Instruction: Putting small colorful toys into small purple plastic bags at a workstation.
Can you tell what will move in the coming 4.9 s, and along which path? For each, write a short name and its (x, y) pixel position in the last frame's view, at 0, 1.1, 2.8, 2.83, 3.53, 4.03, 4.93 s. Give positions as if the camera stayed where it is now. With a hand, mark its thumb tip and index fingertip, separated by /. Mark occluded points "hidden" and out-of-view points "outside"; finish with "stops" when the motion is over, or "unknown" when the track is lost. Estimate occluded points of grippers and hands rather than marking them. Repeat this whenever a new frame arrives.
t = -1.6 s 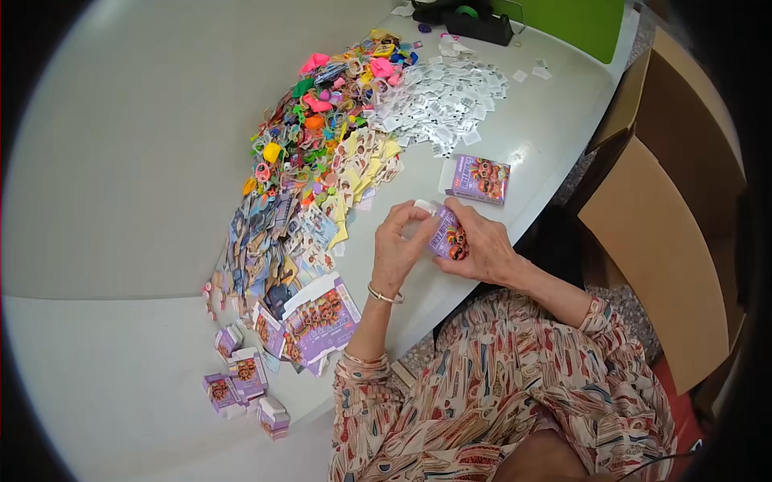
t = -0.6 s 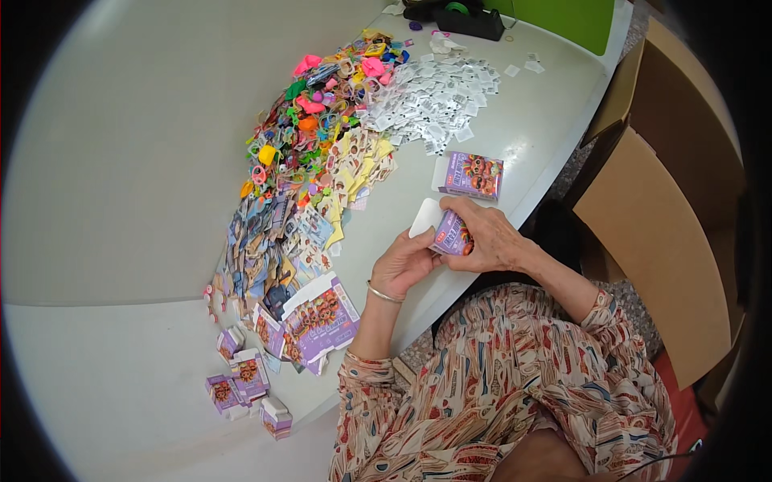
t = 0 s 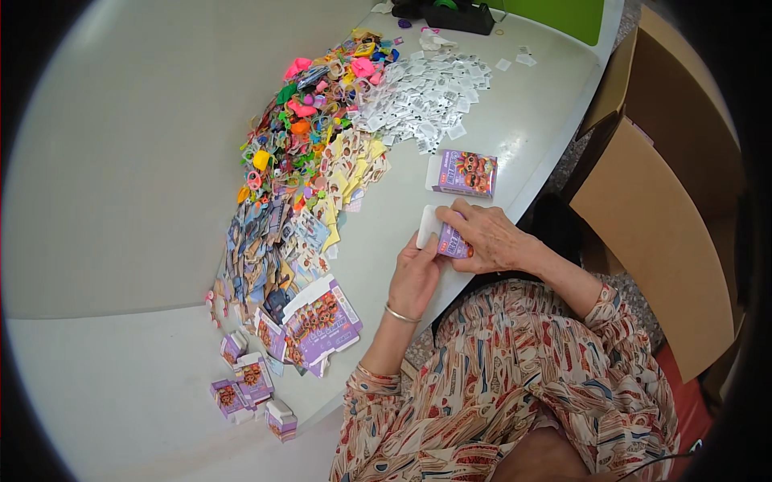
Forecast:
purple toy box: (452, 236) (448, 245) (511, 126) stops
purple toy box: (466, 172) (466, 172) (460, 184) (460, 188) (448, 247) (463, 214) (461, 214)
left hand: (436, 237)/(443, 219) (434, 245)/(432, 228) (433, 235)/(408, 214) (432, 235)/(406, 213) (445, 278)/(407, 248) (430, 238)/(412, 213) (409, 142)/(406, 146)
right hand: (457, 259)/(442, 212) (452, 266)/(444, 209) (457, 209)/(465, 160) (455, 214)/(463, 162) (448, 278)/(441, 216) (454, 254)/(469, 194) (451, 242)/(473, 185)

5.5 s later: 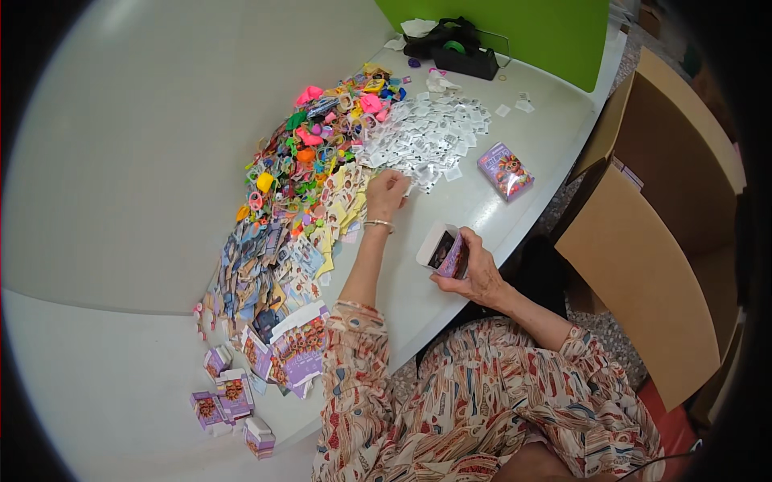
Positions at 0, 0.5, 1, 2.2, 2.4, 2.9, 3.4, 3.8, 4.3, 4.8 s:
purple toy box: (448, 253) (432, 258) (434, 259) (423, 252) (419, 253) (420, 256) (418, 259) (415, 260) (426, 261) (428, 261)
light blue picture card: hidden hidden hidden hidden hidden (301, 260) (306, 254) (308, 260) (376, 249) (350, 256)
cartoon sticker sheet: hidden hidden hidden (343, 201) (337, 225) hidden hidden hidden hidden hidden
left hand: (408, 182)/(406, 185) (411, 250)/(414, 246) (419, 245)/(422, 239) (339, 206)/(336, 205) (331, 203)/(331, 200) (397, 241)/(395, 232) (315, 246)/(298, 235) (294, 251)/(286, 247) (347, 251)/(345, 249) (314, 229)/(312, 226)
right hand: (436, 281)/(460, 228) (427, 277)/(436, 232) (428, 282)/(435, 232) (418, 278)/(430, 230) (417, 278)/(428, 231) (415, 277)/(423, 231) (416, 278)/(424, 228) (414, 281)/(419, 231) (420, 283)/(427, 233) (424, 282)/(431, 233)

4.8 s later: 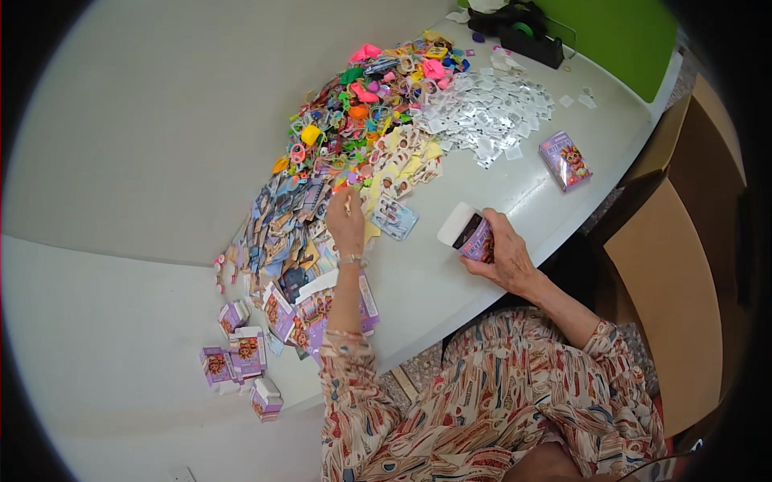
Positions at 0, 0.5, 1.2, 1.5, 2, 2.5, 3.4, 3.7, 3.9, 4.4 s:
small clear bag with purple toy: hidden hidden (409, 191) (413, 204) (413, 204) (413, 204) (413, 204) (418, 199) (400, 201) (453, 218)
small green toy: hidden hidden (370, 180) (375, 188) (406, 193) (396, 182) (381, 216) hidden hidden hidden
left hand: (357, 191)/(354, 187) (362, 150)/(357, 143) (359, 181)/(362, 169) (370, 192)/(374, 182) (405, 200)/(402, 190) (398, 190)/(397, 181) (387, 220)/(384, 206) (420, 207)/(414, 197) (397, 193)/(393, 192) (441, 207)/(442, 219)

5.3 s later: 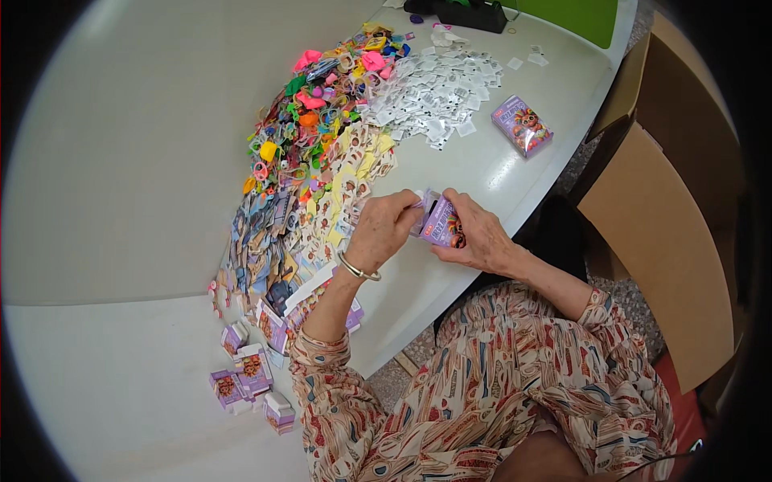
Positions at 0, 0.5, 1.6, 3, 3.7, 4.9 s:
purple toy box: (443, 223) (442, 223) (435, 189) (452, 221) (453, 226) (457, 229)
left hand: (415, 207)/(412, 203) (422, 207)/(417, 195) (426, 216)/(447, 202) (431, 215)/(440, 203) (440, 223)/(440, 210) (447, 233)/(446, 213)
right hand: (440, 249)/(446, 192) (440, 250)/(447, 192) (414, 217)/(448, 149) (452, 240)/(447, 194) stops

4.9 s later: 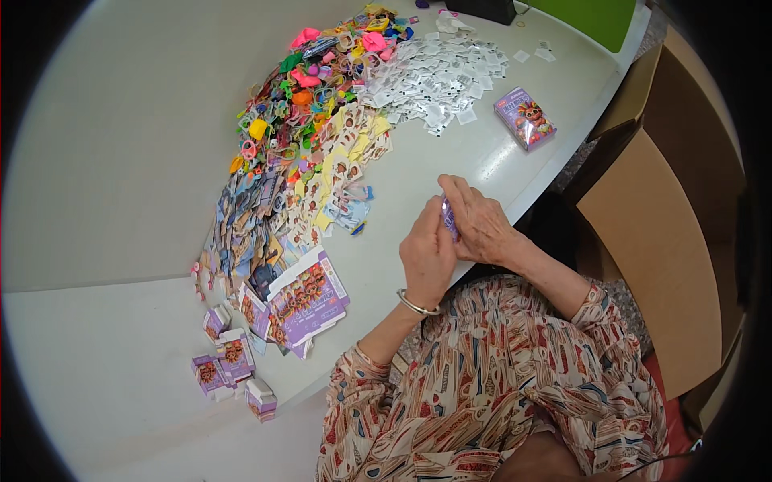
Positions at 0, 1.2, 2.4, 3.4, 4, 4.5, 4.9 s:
purple toy box: (449, 219) (488, 148) stops
flat purple carton: (308, 298) (316, 292) (399, 216) (430, 217) (440, 235) (450, 234) (451, 243)
flat purple carton: hidden hidden hidden (410, 189) (402, 206) stops
left hand: (440, 223)/(440, 203) (325, 284)/(308, 266) (363, 188)/(361, 183) (407, 231)/(400, 202) (428, 250)/(418, 202) (428, 233)/(411, 197) (412, 227)/(424, 213)
right hand: (445, 234)/(444, 177) (403, 277)/(402, 230) (401, 253)/(420, 187) (433, 256)/(441, 194) (441, 269)/(445, 220) (438, 251)/(446, 223) (442, 261)/(441, 236)

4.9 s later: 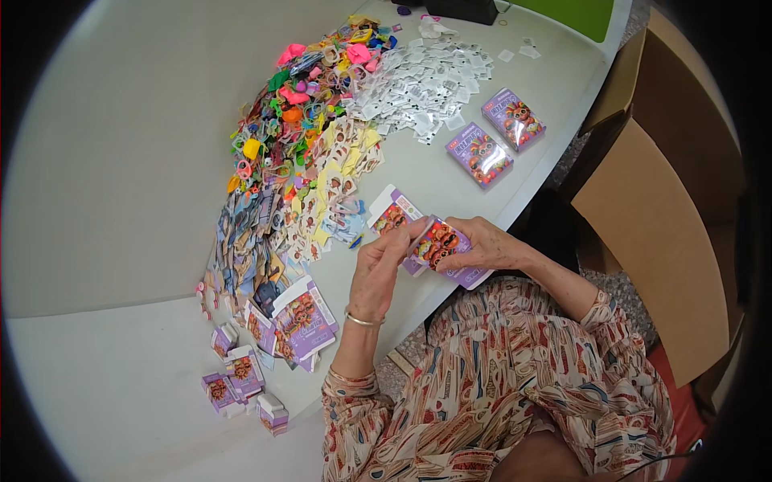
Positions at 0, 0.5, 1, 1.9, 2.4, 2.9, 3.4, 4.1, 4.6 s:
purple toy box: (513, 119) (513, 119) (513, 119) (513, 119) (513, 119) (507, 109) (484, 176) (475, 195) (464, 174)
flat purple carton: (449, 251) (453, 255) (459, 258) (449, 271) (447, 270) (375, 286) stops
left hand: (409, 236)/(421, 222) (422, 238)/(425, 221) (422, 265)/(426, 230) (418, 271)/(414, 248) (396, 265)/(397, 251) (424, 219)/(419, 196) (467, 166)/(461, 136) (452, 183)/(452, 166) (403, 191)/(406, 177)
right hand: (442, 268)/(440, 242) (445, 278)/(442, 247) (443, 267)/(446, 248) (442, 251)/(450, 252) (439, 247)/(452, 227) (494, 131)/(521, 98) (479, 204)/(492, 138) (468, 221)/(476, 159) (465, 206)/(473, 141)

